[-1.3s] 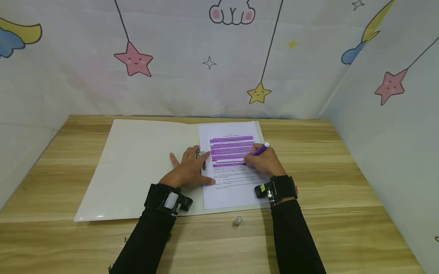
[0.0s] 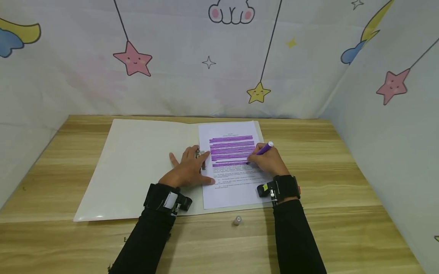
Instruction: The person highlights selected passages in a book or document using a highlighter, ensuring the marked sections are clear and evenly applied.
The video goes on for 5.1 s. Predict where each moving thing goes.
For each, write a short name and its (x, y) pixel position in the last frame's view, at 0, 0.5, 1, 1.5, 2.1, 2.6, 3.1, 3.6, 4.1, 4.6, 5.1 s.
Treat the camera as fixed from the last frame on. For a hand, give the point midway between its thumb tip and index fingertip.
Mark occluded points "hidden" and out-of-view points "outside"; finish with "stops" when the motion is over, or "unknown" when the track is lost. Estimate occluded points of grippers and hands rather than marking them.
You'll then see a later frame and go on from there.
purple highlighter: (261, 151) (263, 152) (264, 151) (266, 151) (267, 151) (269, 152) (270, 151) (271, 151) (273, 151) stops
right hand: (248, 158) (249, 158) (250, 158) (251, 158) (253, 158) (254, 158) (255, 157) (256, 157) (258, 158) stops

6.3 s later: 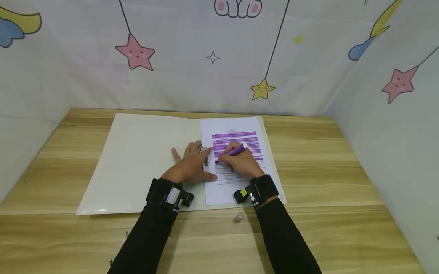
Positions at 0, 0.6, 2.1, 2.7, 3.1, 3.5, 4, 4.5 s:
purple highlighter: (233, 152) (231, 153) (235, 152) (236, 152) (237, 152) (238, 152) (240, 151) (242, 151)
right hand: (218, 157) (218, 159) (223, 158) (224, 158) (225, 158) (226, 158) (228, 157) (230, 157)

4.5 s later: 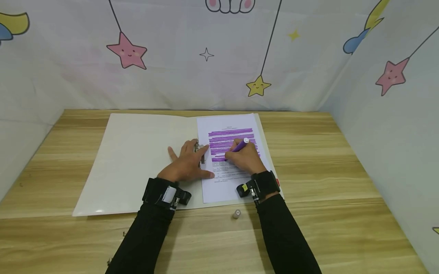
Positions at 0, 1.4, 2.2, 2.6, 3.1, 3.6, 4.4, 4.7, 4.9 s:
purple highlighter: (238, 148) (242, 147) (246, 147) (247, 147) (249, 147) (251, 147) (255, 146) stops
right hand: (226, 155) (231, 154) (234, 154) (236, 154) (237, 154) (240, 154) (243, 153) stops

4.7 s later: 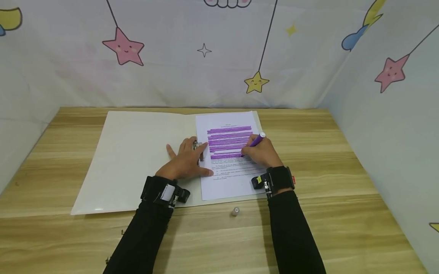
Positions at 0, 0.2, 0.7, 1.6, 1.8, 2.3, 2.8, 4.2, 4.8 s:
purple highlighter: (254, 143) (255, 143) (258, 143) (262, 143) (263, 142) (265, 142) (266, 142) (270, 142) (273, 142)
right hand: (242, 150) (243, 150) (245, 150) (249, 150) (250, 150) (251, 150) (253, 149) (256, 149) (258, 149)

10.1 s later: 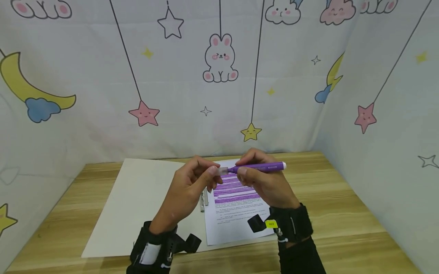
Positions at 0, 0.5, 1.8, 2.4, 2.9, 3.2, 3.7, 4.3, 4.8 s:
purple highlighter: (257, 167) (256, 167) (254, 168) (251, 168) (252, 168) (253, 168) (251, 169) (245, 169) (238, 182)
clear highlighter cap: (222, 170) (224, 171) (226, 172) (225, 173) (227, 173) (228, 173) (227, 173) (219, 170) (226, 179)
left hand: (213, 168) (216, 169) (218, 172) (216, 173) (216, 173) (217, 173) (217, 174) (213, 170) (220, 175)
right hand: (236, 167) (236, 168) (234, 169) (232, 170) (231, 170) (231, 170) (229, 171) (240, 171) (229, 184)

